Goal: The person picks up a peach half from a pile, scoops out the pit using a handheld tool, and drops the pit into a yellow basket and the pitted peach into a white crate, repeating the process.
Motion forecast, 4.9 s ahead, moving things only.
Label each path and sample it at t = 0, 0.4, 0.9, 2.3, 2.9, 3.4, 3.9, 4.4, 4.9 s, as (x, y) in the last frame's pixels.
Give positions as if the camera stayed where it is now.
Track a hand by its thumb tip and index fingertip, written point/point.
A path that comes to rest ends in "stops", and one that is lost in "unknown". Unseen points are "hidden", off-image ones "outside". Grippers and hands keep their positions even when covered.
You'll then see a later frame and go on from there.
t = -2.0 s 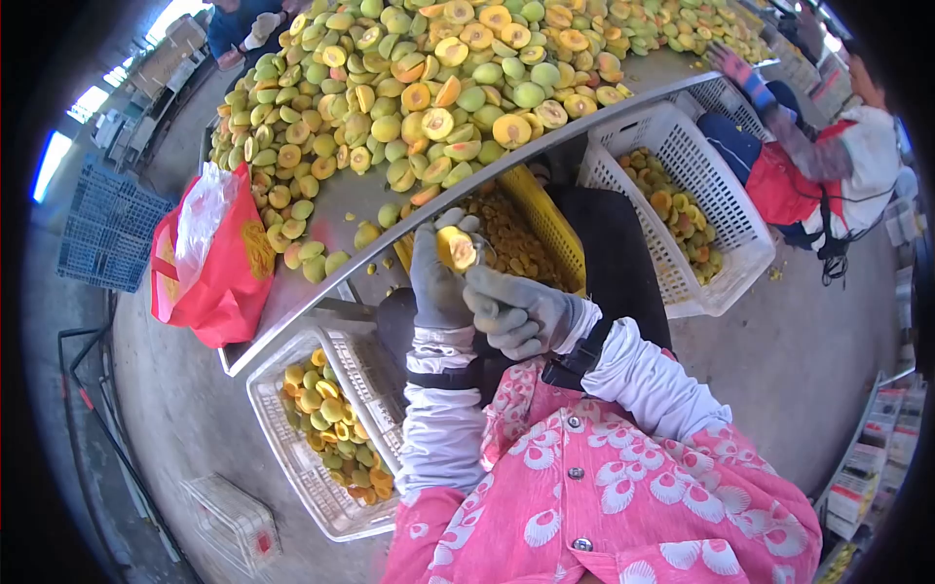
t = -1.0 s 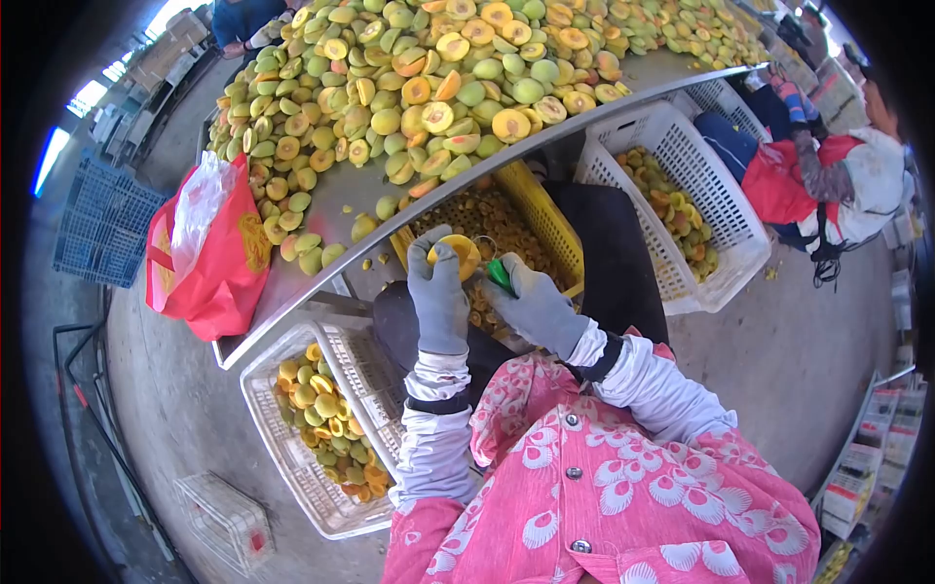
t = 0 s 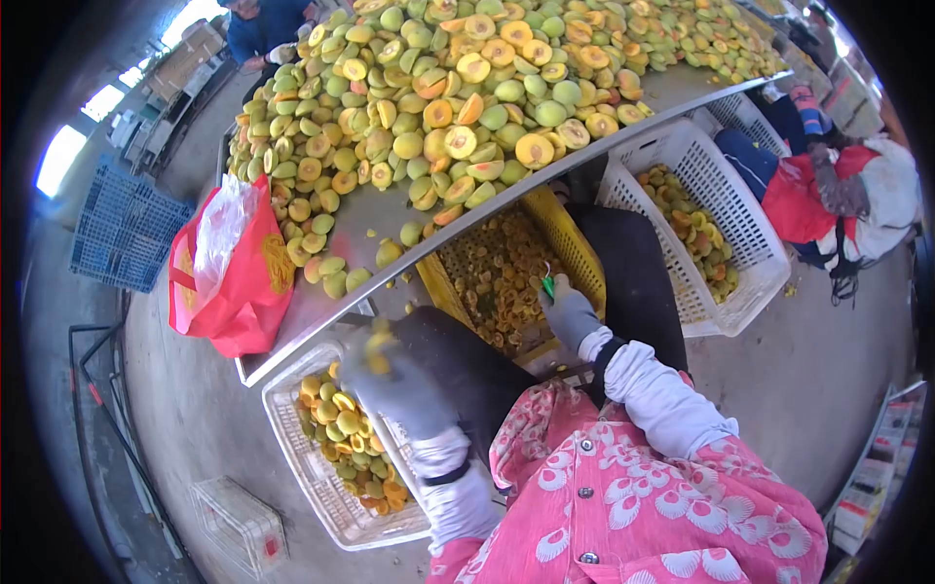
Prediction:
green-handled pitting tool: (548, 283) (540, 283) (499, 258) (490, 285) (492, 289) (522, 288) (503, 260) (464, 312) (460, 335)
peach half: hidden (419, 183) (433, 225) (451, 270) (459, 287) hidden hidden hidden hidden
peach half: hidden hidden (427, 199) (427, 199) (427, 199) (427, 199) (420, 208) (440, 300) (442, 320)
left hand: (388, 341)/(367, 336) (425, 194)/(410, 171) (402, 204)/(442, 208) (421, 260)/(450, 244) (449, 278)/(446, 262) (375, 245)/(359, 228) (425, 208)/(417, 203) (419, 282)/(424, 265) (415, 293)/(443, 276)
right hand: (542, 293)/(556, 289) (535, 289)/(541, 287) (494, 267)/(503, 270) (491, 296)/(491, 335) (487, 304)/(502, 298) (517, 295)/(524, 294) (496, 270)/(507, 266) (457, 326)/(472, 317) (448, 354)/(461, 351)

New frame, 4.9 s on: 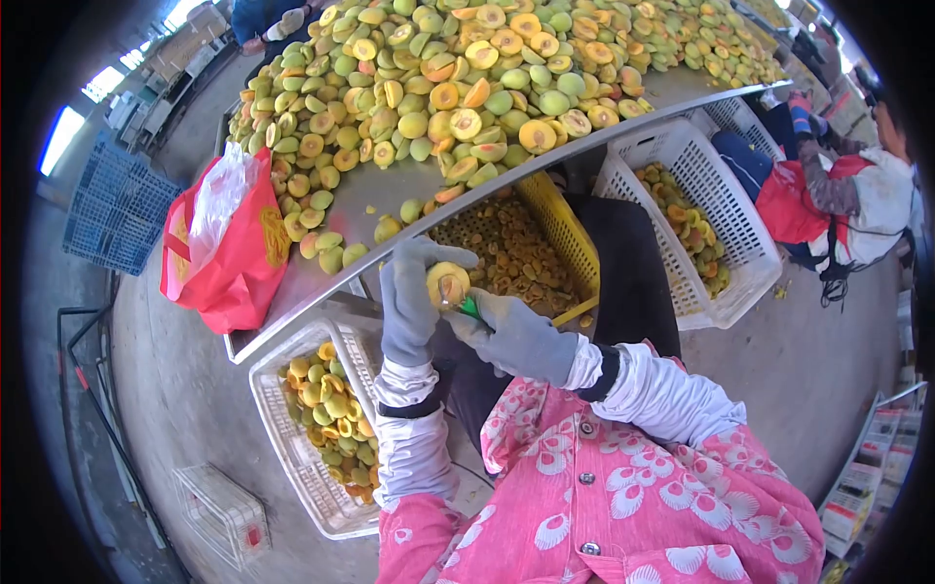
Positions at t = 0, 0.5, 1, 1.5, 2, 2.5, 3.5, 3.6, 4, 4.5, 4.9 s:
green-handled pitting tool: (463, 302) (464, 301) (522, 265) (533, 273) (543, 259) (493, 240) (469, 290) (468, 285) (466, 268) (472, 271) (484, 269)
peach half: hidden hidden hidden hidden (411, 106) (446, 206) (457, 265) (459, 264) (465, 256) (473, 262) (466, 253)
left hand: (422, 253)/(449, 241) (441, 263)/(492, 263) (433, 252)/(467, 253) (358, 337)/(352, 331) (430, 109)/(398, 118) (437, 191)/(452, 177) (423, 243)/(454, 232) (429, 243)/(458, 234) (444, 228)/(472, 229) (440, 238)/(482, 239) (438, 237)/(479, 232)
right hand: (451, 320)/(462, 321) (460, 311)/(484, 358) (513, 268)/(502, 297) (526, 279)/(542, 279) (536, 262)/(539, 268) (483, 247)/(494, 255) (456, 296)/(471, 334) (458, 296)/(474, 340) (466, 275)/(479, 324) (475, 277)/(493, 318) (487, 274)/(505, 312)

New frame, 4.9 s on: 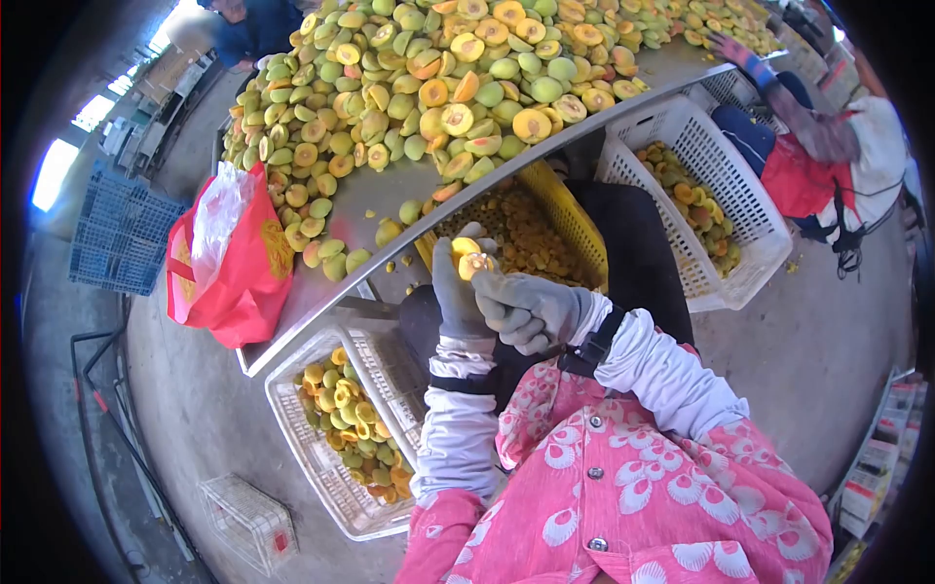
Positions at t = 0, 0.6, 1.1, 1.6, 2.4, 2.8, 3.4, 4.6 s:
green-handled pitting tool: (482, 270) (506, 250) (515, 267) (542, 261) (524, 229) (491, 250) (495, 271) (476, 295)
peach half: (466, 253) (479, 257) (470, 256) (367, 338) hidden hidden hidden hidden
peach half: hidden hidden hidden hidden (430, 161) (467, 228) (455, 236) (462, 267)
left hand: (436, 238)/(477, 230) (457, 241)/(471, 231) (457, 246)/(466, 232) (372, 328)/(349, 327) (430, 163)/(433, 158) (455, 219)/(469, 194) (440, 242)/(459, 219) (421, 225)/(476, 225)
right hand: (485, 275)/(507, 312) (493, 261)/(495, 270) (504, 284)/(512, 288) (533, 271)/(541, 273) (517, 238)/(521, 241) (484, 261)/(496, 263) (480, 286)/(500, 287) (465, 309)/(474, 330)

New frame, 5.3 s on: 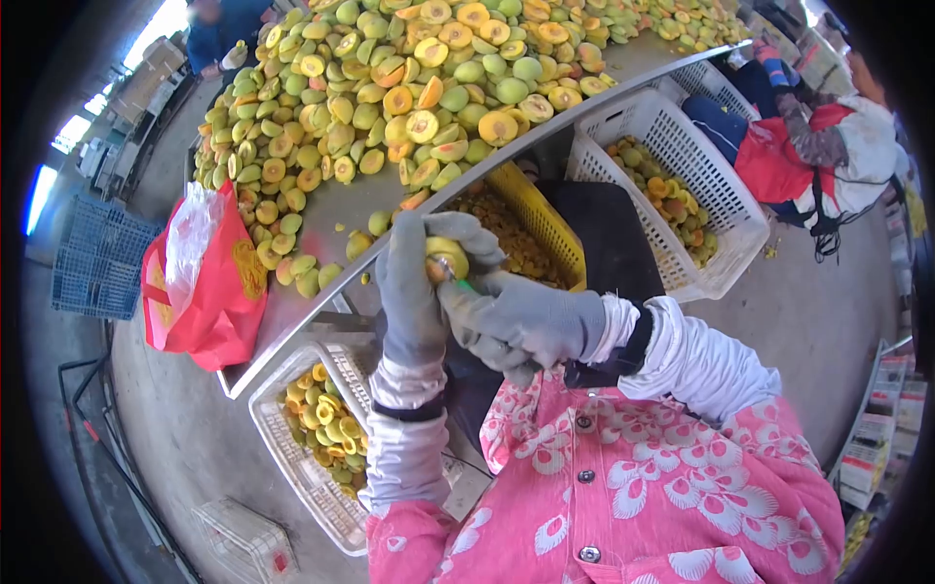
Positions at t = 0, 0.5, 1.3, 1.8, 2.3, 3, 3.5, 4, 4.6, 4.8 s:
green-handled pitting tool: (459, 285) (462, 270) (483, 281) (472, 282) (498, 272) (494, 238) (467, 244) (457, 295) (449, 318) (444, 314)
peach half: (446, 258) (451, 251) (428, 266) (431, 280) hidden hidden hidden hidden hidden hidden
peach half: hidden hidden hidden hidden hidden (365, 184) (423, 260) (430, 277) (432, 294) (430, 289)
left hand: (414, 221)/(467, 231) (407, 221)/(458, 222) (426, 265)/(430, 242) (436, 280)/(434, 261) (295, 342)/(271, 337) (370, 190)/(357, 186) (425, 271)/(426, 228) (386, 264)/(423, 235) (394, 258)/(443, 249) (398, 249)/(451, 264)
right hand: (443, 299)/(468, 339) (460, 275)/(482, 327) (477, 300)/(482, 294) (466, 298)/(471, 280) (494, 278)/(500, 282) (485, 248)/(489, 248) (445, 257)/(454, 265) (449, 310)/(454, 287) (432, 339)/(434, 325) (433, 332)/(440, 355)

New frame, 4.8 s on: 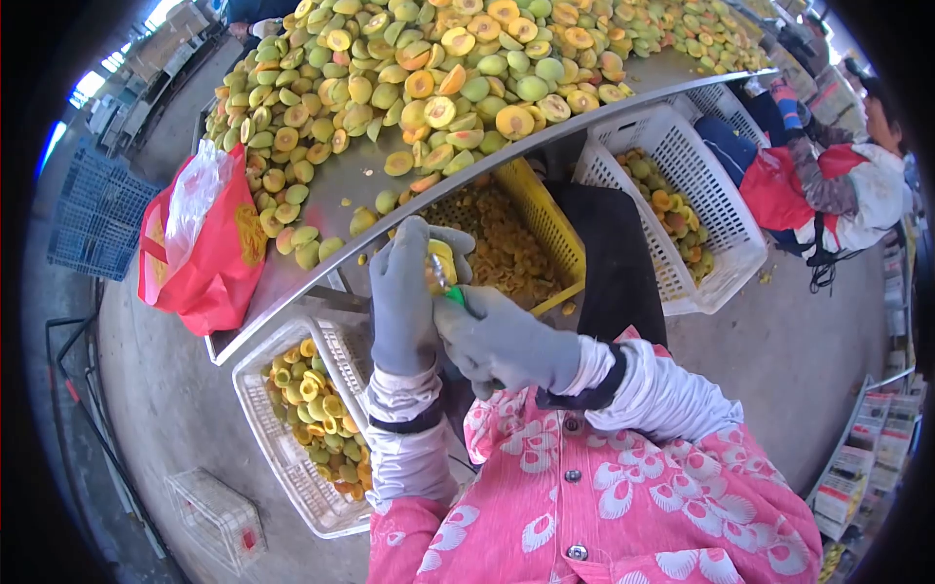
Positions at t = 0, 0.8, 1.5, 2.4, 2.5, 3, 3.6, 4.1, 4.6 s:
green-handled pitting tool: (450, 291) (470, 279) (488, 248) (528, 262) (526, 257) (525, 233) (475, 252) (477, 272) (494, 257)
peach half: (440, 263) (460, 259) (471, 249) (327, 336) (327, 336) hidden hidden hidden hidden
peach half: (397, 164) (397, 164) (397, 164) (397, 164) (397, 164) (403, 147) (461, 218) (468, 245) (447, 256)
left hand: (414, 220)/(463, 241) (435, 218)/(487, 243) (458, 249)/(453, 219) (327, 334)/(320, 326) (308, 341)/(298, 335) (410, 156)/(393, 154) (417, 196)/(462, 200) (432, 214)/(473, 219) (414, 232)/(449, 228)
right hand: (438, 307)/(441, 331) (464, 291)/(485, 325) (483, 245)/(474, 261) (516, 274)/(523, 268) (513, 269)/(521, 267) (516, 241)/(521, 245) (465, 264)/(481, 261) (465, 282)/(475, 319) (485, 271)/(488, 286)

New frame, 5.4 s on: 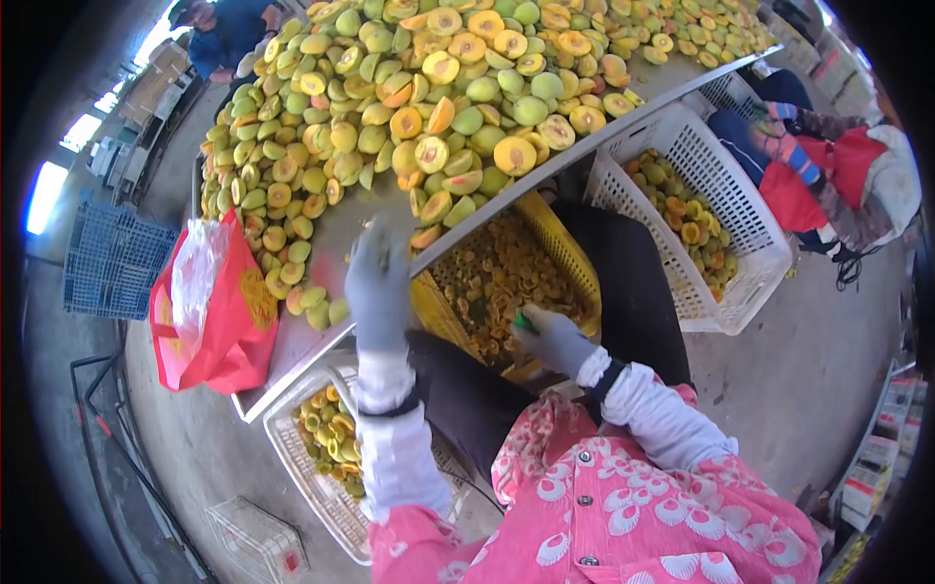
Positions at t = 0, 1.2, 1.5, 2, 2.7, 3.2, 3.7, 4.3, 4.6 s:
green-handled pitting tool: (522, 321) (454, 350) (452, 393) (447, 407) (475, 335) (506, 298) (530, 313) (467, 306) (462, 342)
peach half: hidden (416, 360) (428, 386) (442, 365) (446, 343) (423, 369) hidden hidden hidden
peach half: hidden (398, 183) (398, 183) (398, 183) (398, 183) (398, 183) (404, 156) (427, 286) (426, 353)
left hand: (396, 245)/(374, 222) (402, 363)/(406, 320) (385, 367)/(422, 347) (418, 347)/(450, 328) (413, 323)/(428, 306) (418, 368)/(400, 357) (409, 177)/(384, 158) (418, 275)/(419, 253) (435, 324)/(404, 300)
right hand: (516, 327)/(527, 322) (443, 368)/(455, 358) (433, 405)/(453, 422) (454, 380)/(477, 432) (470, 351)/(490, 338) (505, 321)/(516, 310) (521, 319)/(531, 317) (461, 322)/(472, 318) (452, 361)/(465, 355)

